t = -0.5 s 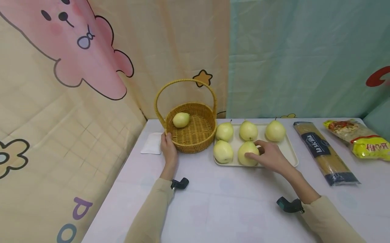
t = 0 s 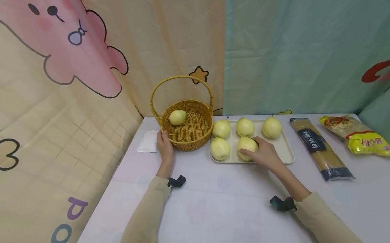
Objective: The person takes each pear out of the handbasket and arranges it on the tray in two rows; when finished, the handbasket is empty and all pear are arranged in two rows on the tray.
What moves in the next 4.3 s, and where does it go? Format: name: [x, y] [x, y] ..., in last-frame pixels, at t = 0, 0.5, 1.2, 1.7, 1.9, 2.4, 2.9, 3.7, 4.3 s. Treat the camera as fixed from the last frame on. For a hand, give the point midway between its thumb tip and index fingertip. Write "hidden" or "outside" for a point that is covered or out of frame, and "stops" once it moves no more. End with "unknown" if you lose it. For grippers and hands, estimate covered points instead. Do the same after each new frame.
pale yellow pear: [177, 117] [177, 117] [177, 117] [177, 117] [177, 117] [177, 117] [178, 117] [175, 120] [173, 126]
right hand: [245, 146] [244, 145] [249, 135] [232, 129] [215, 125] [187, 117] [176, 117] [172, 121] [172, 126]

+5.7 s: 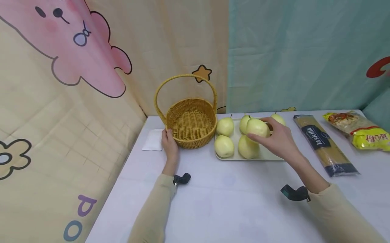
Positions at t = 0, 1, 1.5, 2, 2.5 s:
pale yellow pear: [258, 129] [282, 144] [285, 143] [285, 144] [285, 146]
right hand: [254, 128] [281, 143] [283, 140] [284, 140] [290, 130]

